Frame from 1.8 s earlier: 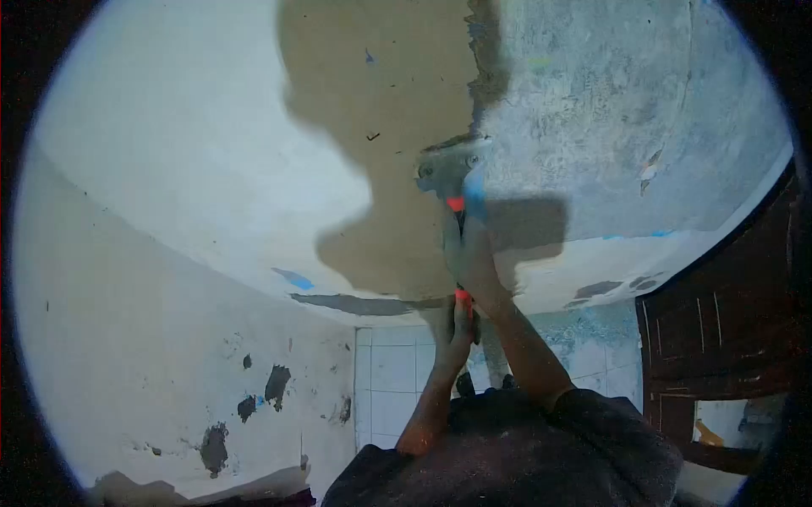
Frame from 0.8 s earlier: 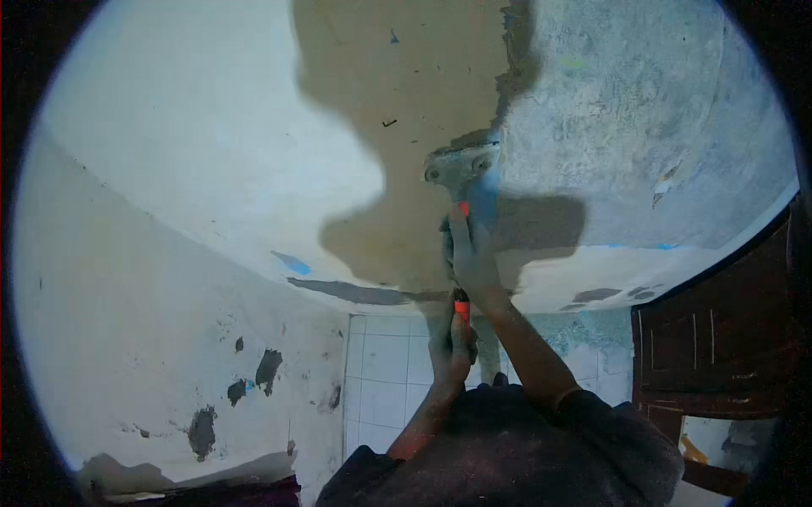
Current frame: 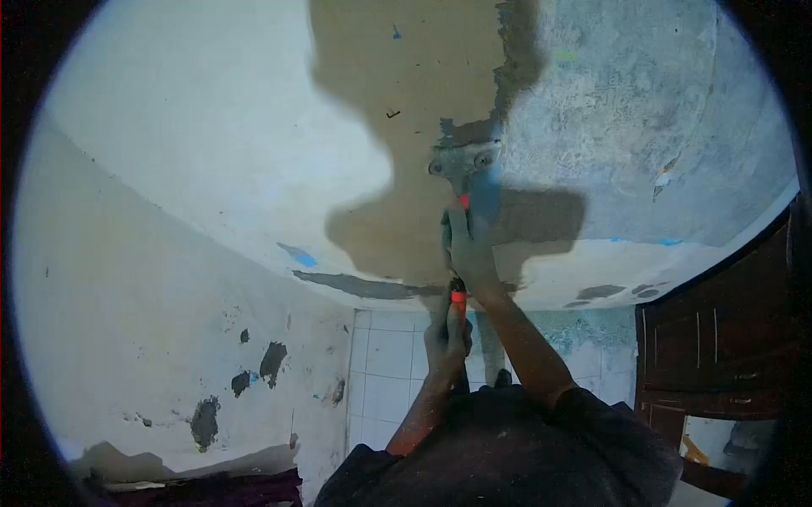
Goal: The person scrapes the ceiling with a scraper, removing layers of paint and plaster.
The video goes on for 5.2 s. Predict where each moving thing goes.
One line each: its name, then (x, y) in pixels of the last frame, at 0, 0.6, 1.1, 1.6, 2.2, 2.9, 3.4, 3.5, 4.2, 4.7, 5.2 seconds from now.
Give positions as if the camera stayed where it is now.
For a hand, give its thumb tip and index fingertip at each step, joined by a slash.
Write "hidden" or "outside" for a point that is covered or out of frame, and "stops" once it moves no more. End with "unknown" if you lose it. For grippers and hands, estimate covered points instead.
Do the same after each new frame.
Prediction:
metal scraper with orange and black handle: (463, 204) (478, 184) (487, 184) (487, 179) (479, 196) (474, 148) (476, 138) (477, 149) (477, 186) stops
left hand: (453, 308)/(454, 296) (473, 295)/(464, 274) (480, 300)/(478, 282) (483, 301)/(477, 279) (474, 311)/(487, 309) (471, 277)/(479, 263) (474, 276)/(465, 247) (470, 281)/(464, 254) (466, 307)/(473, 297) (469, 312)/(468, 295) (465, 307)/(475, 309)
right hand: (455, 205)/(446, 228) (467, 184)/(459, 202) (477, 184)/(471, 198) (476, 177)/(473, 212) (469, 197)/(466, 220) (462, 149)/(456, 177) (463, 137)/(458, 168) (464, 147)/(457, 172) (462, 179)/(458, 204) (470, 191)/(466, 221) (462, 182)/(458, 200)

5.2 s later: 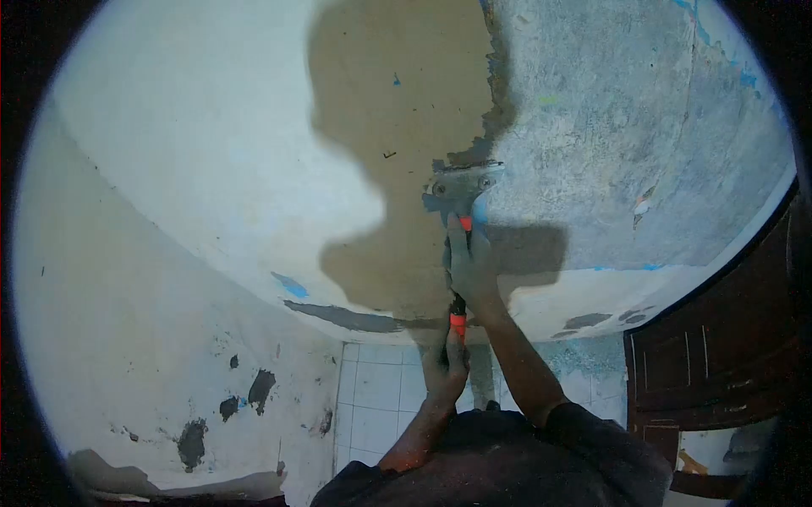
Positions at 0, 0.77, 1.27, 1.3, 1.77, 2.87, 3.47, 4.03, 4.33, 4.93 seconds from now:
metal scraper with orange and black handle: (466, 224) (466, 307) (479, 315) (479, 316) (487, 316) (496, 310) (494, 308) (496, 306) (492, 305) (485, 305)
left hand: (454, 334)/(463, 336) (475, 357)/(470, 369) (485, 363)/(481, 371) (485, 361)/(482, 370) (495, 359)/(494, 363) (537, 349)/(543, 355) (540, 347)/(543, 349) (558, 353)/(555, 348) (555, 352)/(551, 344) (540, 349)/(550, 349)
right hand: (451, 218)/(447, 234) (455, 304)/(458, 318) (469, 307)/(472, 322) (470, 308)/(473, 324) (475, 314)/(478, 318) (490, 310)/(494, 313) (489, 308)/(494, 311) (488, 304)/(494, 306) (485, 308)/(492, 312) (481, 309)/(487, 309)

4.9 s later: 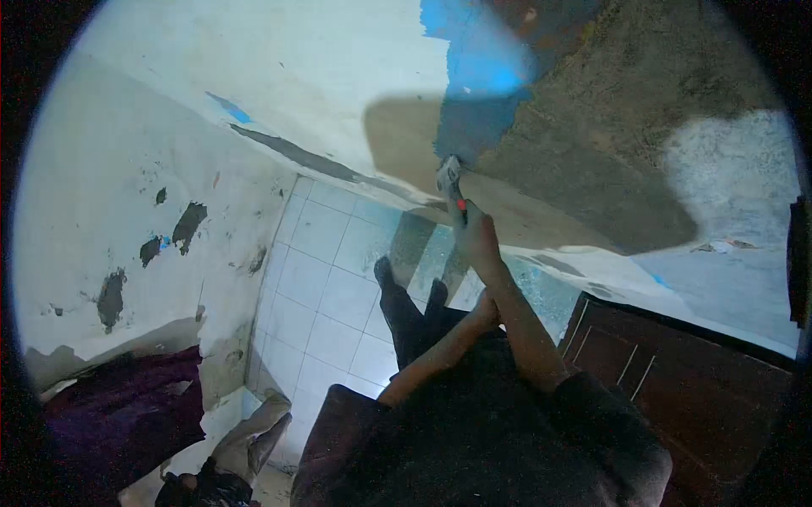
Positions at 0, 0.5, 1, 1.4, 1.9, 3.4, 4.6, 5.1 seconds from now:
metal scraper with orange and black handle: (461, 205) (451, 201) (454, 201) (464, 208) (481, 216) (473, 210) stops
left hand: (501, 289)/(512, 294) (505, 291)/(511, 290) (495, 287)/(502, 287) (503, 293)/(508, 294) (516, 298)/(520, 297) (518, 307)/(515, 292) (513, 296)/(514, 292) (499, 280)/(509, 286)
right hand: (453, 211)/(460, 213) (444, 200)/(454, 206) (449, 207)/(455, 207) (455, 213)/(463, 216) (472, 216)/(479, 221) (460, 210)/(469, 216) stops

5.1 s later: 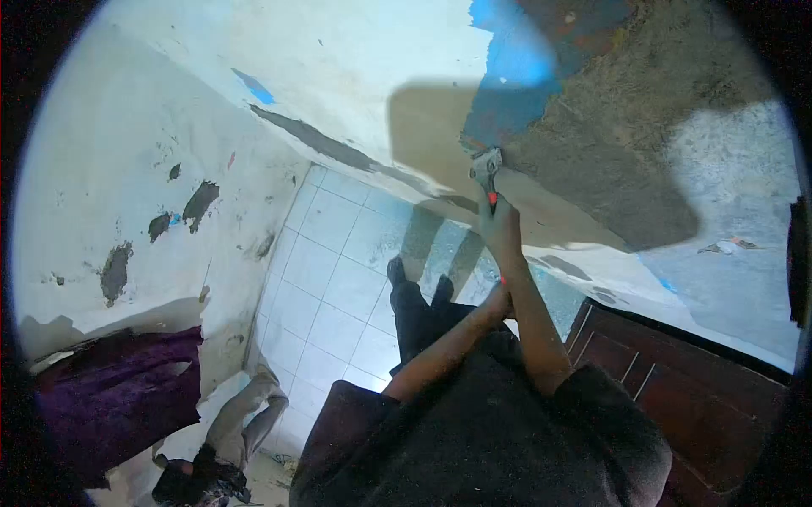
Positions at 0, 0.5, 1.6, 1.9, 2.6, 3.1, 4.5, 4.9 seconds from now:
metal scraper with orange and black handle: (492, 198) (475, 190) (468, 185) (468, 184) (497, 201) (485, 193) (474, 184) (483, 200)
left hand: (514, 271)/(522, 277) (524, 286)/(524, 280) (507, 265)/(514, 270) (510, 266)/(517, 272) (524, 279)/(532, 285) (507, 287)/(521, 291) (526, 280)/(525, 274) (488, 272)/(483, 280)
right hand: (480, 194)/(485, 203) (471, 191)/(479, 193) (461, 184)/(467, 192) (462, 186)/(469, 197) (485, 195)/(492, 201) (478, 195)/(486, 201) (469, 185)/(478, 196) (471, 196)/(473, 211)

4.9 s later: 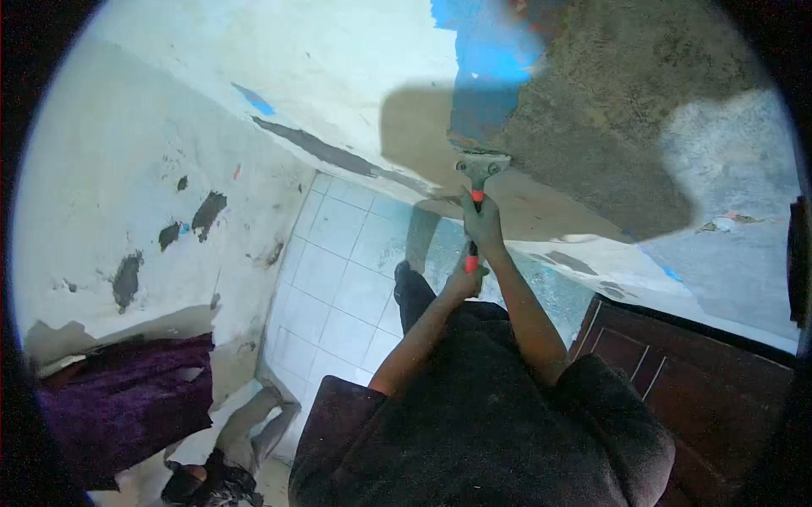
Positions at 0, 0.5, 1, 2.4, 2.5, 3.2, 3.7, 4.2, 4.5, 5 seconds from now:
metal scraper with orange and black handle: (477, 196) (462, 204) (465, 201) (460, 184) (451, 194) (431, 188) stops
left hand: (487, 268)/(482, 276) (443, 268)/(430, 268) (435, 255)/(423, 259) (434, 243)/(425, 248) (429, 248)/(420, 253) (416, 251)/(407, 255) (414, 249)/(406, 254) (419, 240)/(412, 244) stops
right hand: (463, 193)/(467, 207) (450, 193)/(447, 209) (453, 186)/(448, 202) (449, 170)/(445, 188) (443, 178)/(438, 196) (420, 176)/(417, 193) stops

